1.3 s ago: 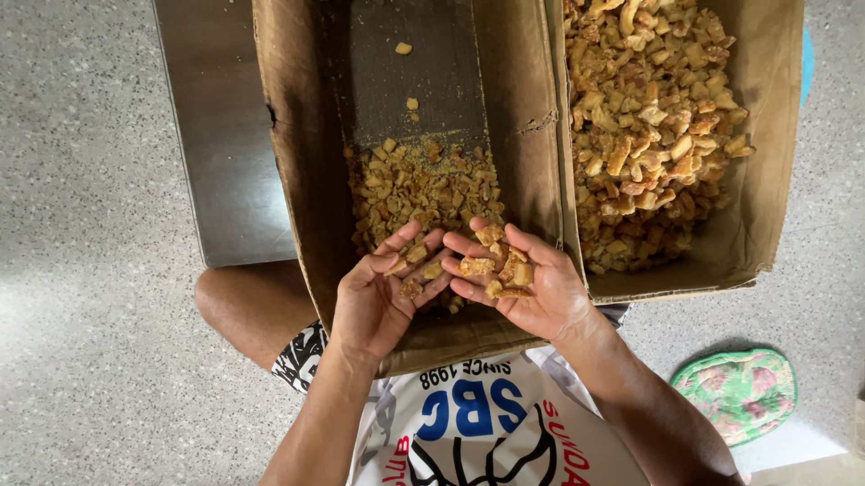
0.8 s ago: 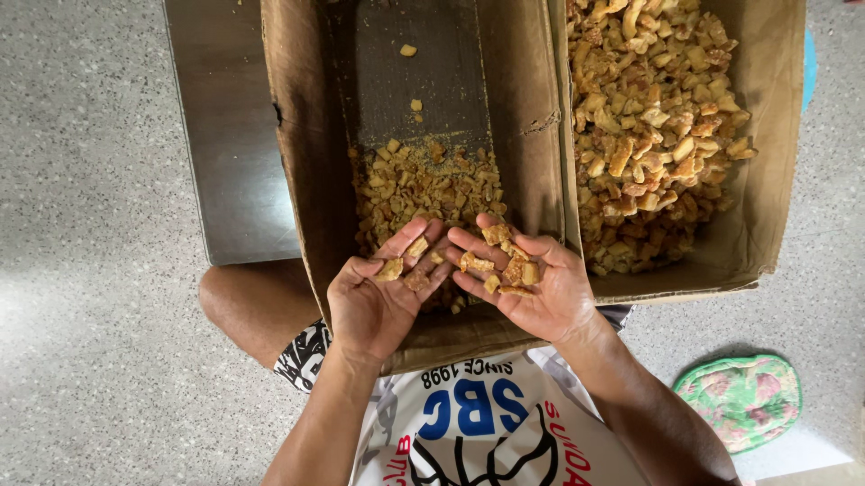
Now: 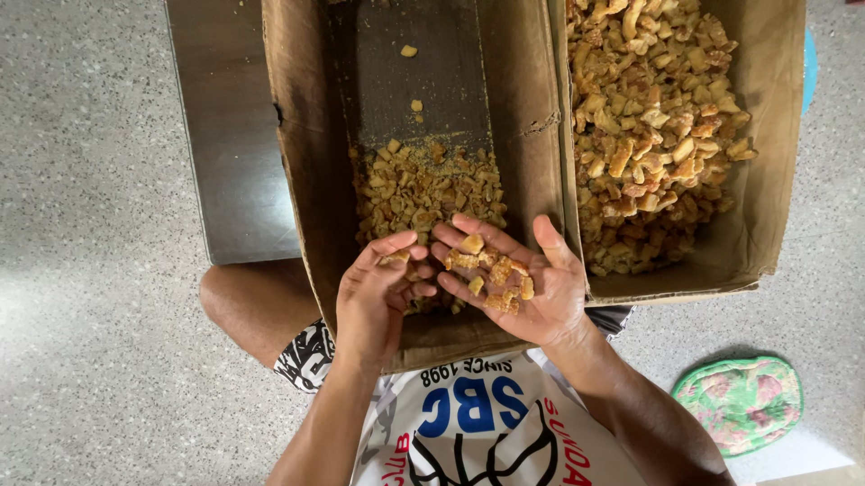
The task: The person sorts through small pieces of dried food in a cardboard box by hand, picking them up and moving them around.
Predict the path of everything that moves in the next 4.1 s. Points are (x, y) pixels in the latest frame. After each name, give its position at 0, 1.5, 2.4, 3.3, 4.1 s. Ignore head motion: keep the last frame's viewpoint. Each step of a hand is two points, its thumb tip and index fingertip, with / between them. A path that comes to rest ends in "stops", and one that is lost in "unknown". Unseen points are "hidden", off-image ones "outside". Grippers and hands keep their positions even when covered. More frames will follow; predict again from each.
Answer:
handful of dried food pieces: hidden hidden (432, 264) (458, 263) (450, 284)
left hand: (401, 259)/(413, 233) (406, 274)/(407, 254) (372, 247)/(378, 234) (382, 248)/(394, 221) (433, 274)/(444, 250)
right hand: (543, 217)/(460, 219) (636, 167)/(649, 147) (432, 286)/(431, 266) (481, 233)/(437, 242) (462, 282)/(432, 257)

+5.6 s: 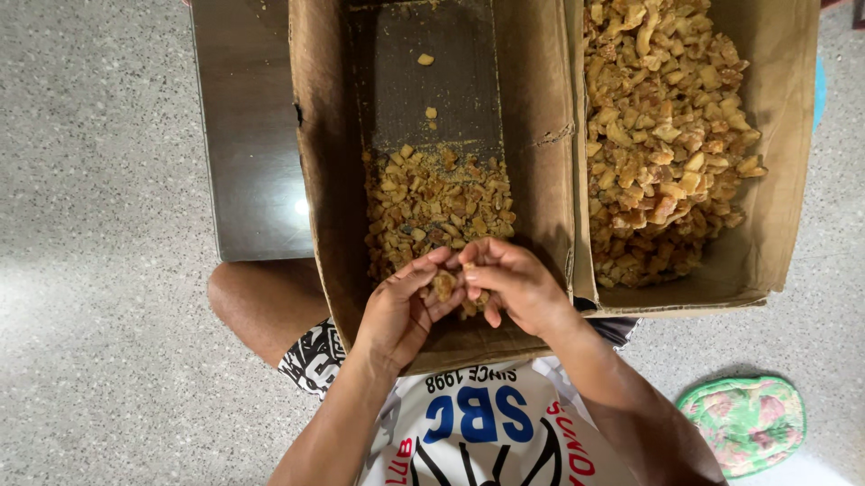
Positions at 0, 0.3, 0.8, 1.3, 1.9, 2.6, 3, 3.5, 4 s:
handful of dried food pieces: hidden hidden (393, 257) (393, 268) (394, 287) (433, 298) (426, 282) (428, 290) (419, 271)
handful of dried food pieces: hidden hidden hidden hidden (448, 279) (478, 265) (489, 255) (488, 249) (478, 266)
left hand: (428, 265)/(445, 253) (404, 247)/(443, 243) (388, 250)/(391, 217) (368, 227)/(392, 220) (370, 247)/(389, 239) (427, 262)/(435, 247) (396, 246)/(438, 241) (421, 256)/(434, 238) (415, 255)/(417, 230)
right hand: (471, 271)/(463, 263) (511, 234)/(477, 232) (485, 259)/(482, 230) (436, 307)/(438, 270) (446, 273)/(433, 262) (511, 223)/(456, 221) (524, 223)/(470, 212) (524, 214)/(466, 212) (505, 231)/(453, 234)

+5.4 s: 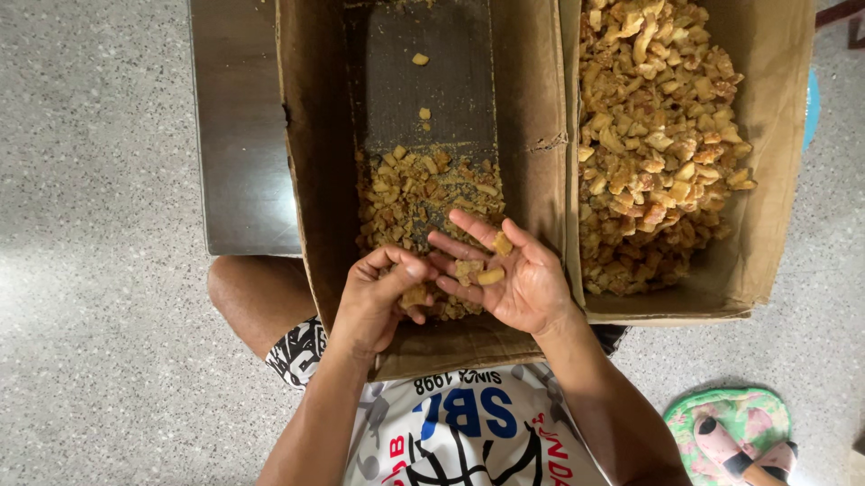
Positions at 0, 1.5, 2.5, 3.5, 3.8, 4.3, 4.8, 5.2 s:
handful of dried food pieces: (416, 294) (444, 287) (502, 267) hidden hidden hidden hidden hidden
handful of dried food pieces: (480, 267) (493, 245) hidden hidden hidden hidden hidden hidden
handful of dried food pieces: hidden hidden hidden hidden hidden (431, 268) (460, 282) (473, 281)
left hand: (418, 261)/(418, 265) (449, 283)/(456, 270) (508, 284)/(516, 258) (372, 233)/(380, 220) (370, 238)/(375, 220) (379, 254)/(406, 242) (390, 261)/(417, 239) (383, 253)/(410, 237)
right hand: (511, 221)/(453, 216) (508, 222)/(453, 219) (504, 225)/(476, 225) (464, 303)/(464, 243) (439, 321)/(441, 270) (448, 245)/(423, 246) (475, 268)/(448, 243) (477, 273)/(475, 221)

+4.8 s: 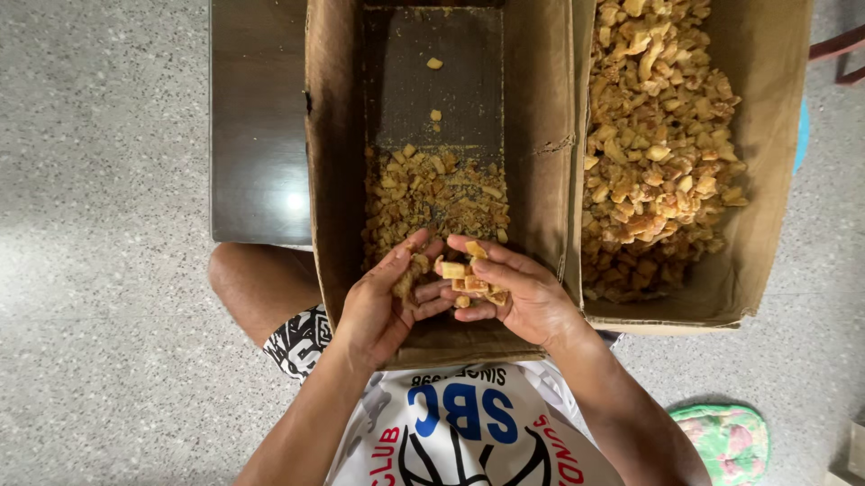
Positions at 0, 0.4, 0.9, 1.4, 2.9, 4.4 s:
left hand: (400, 252)/(426, 233) (393, 244)/(418, 231) (400, 251)/(423, 228) (406, 260)/(420, 224) (446, 285)/(468, 253) (413, 265)/(399, 273)
right hand: (483, 263)/(456, 239) (484, 269)/(483, 220) (506, 239)/(458, 235) (491, 286)/(457, 242) (483, 252)/(449, 258) (445, 226)/(448, 218)

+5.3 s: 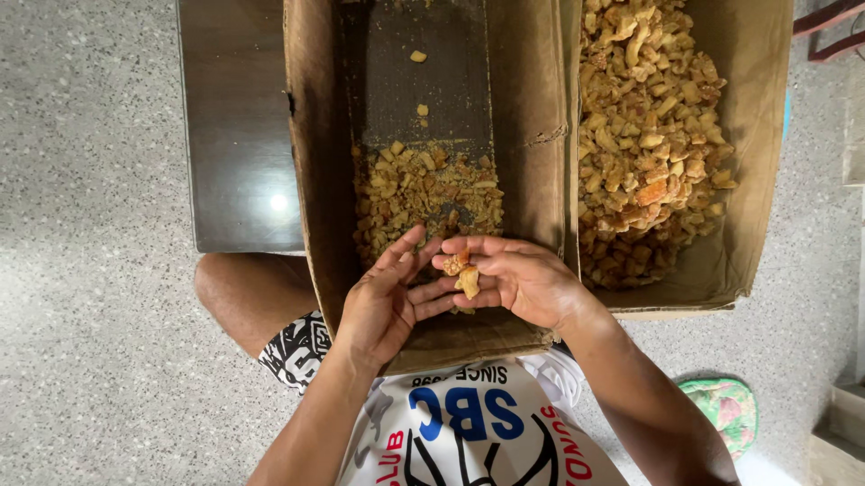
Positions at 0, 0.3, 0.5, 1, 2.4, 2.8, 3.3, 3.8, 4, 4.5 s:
handful of dried food pieces: (462, 273) (443, 275) (422, 278) (428, 261) (317, 257) (324, 272) (336, 282) (368, 267) (396, 275) (400, 281)
handful of dried food pieces: hidden hidden hidden hidden hidden hidden hidden (422, 239) (431, 253) (438, 274)
left hand: (403, 258)/(420, 231) (396, 263)/(412, 238) (391, 271)/(407, 250) (407, 235)/(429, 222) (276, 244)/(298, 210) (293, 254)/(303, 219) (300, 250)/(313, 228) (348, 257)/(351, 218) (377, 259)/(394, 221) (395, 252)/(412, 236)
right hand: (481, 255)/(449, 245) (455, 277)/(434, 251) (435, 276)/(412, 254) (436, 262)/(423, 230) (371, 211)/(334, 183) (390, 239)/(343, 218) (385, 254)/(371, 249) (413, 210)/(400, 215) (427, 221)/(403, 232) (448, 270)/(404, 232)

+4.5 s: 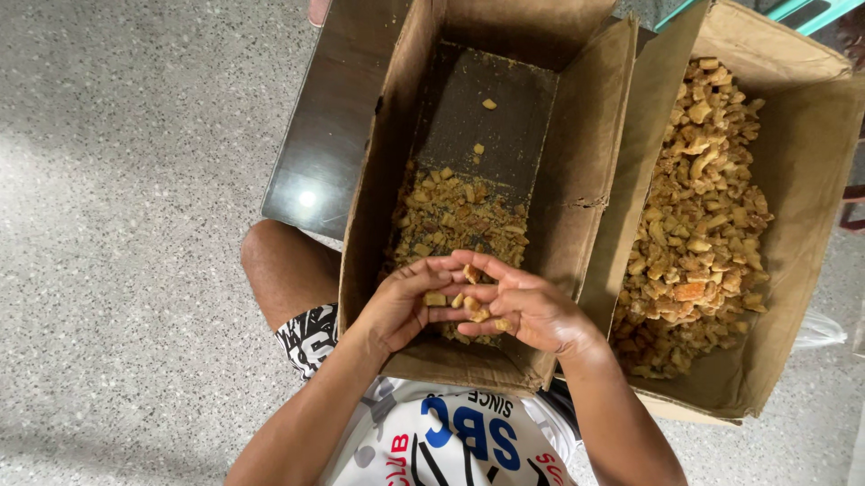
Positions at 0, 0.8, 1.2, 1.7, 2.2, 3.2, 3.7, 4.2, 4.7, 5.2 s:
handful of dried food pieces: (435, 298) (437, 282) (442, 280) (433, 285) (458, 290) hidden hidden hidden hidden hidden
handful of dried food pieces: (473, 302) (477, 303) (470, 301) (494, 304) (525, 327) hidden hidden hidden hidden hidden
handful of dried food pieces: hidden hidden hidden hidden hidden hidden hidden (494, 248) (494, 261) (441, 298)
left hand: (441, 270)/(458, 262) (433, 274)/(450, 268) (454, 287)/(459, 273) (455, 297)/(462, 280) (485, 304)/(483, 296) (453, 241)/(460, 237) (424, 302)/(423, 281) (446, 265)/(456, 259) (444, 256)/(454, 235) (442, 267)/(455, 276)
right hand: (486, 300)/(453, 256) (497, 299)/(467, 254) (480, 301)/(475, 249) (496, 289)/(484, 252) (530, 318)/(499, 250) (488, 320)/(487, 301) (506, 279)/(468, 240) (504, 224)/(484, 228) (522, 247)/(492, 230) (461, 272)/(447, 257)

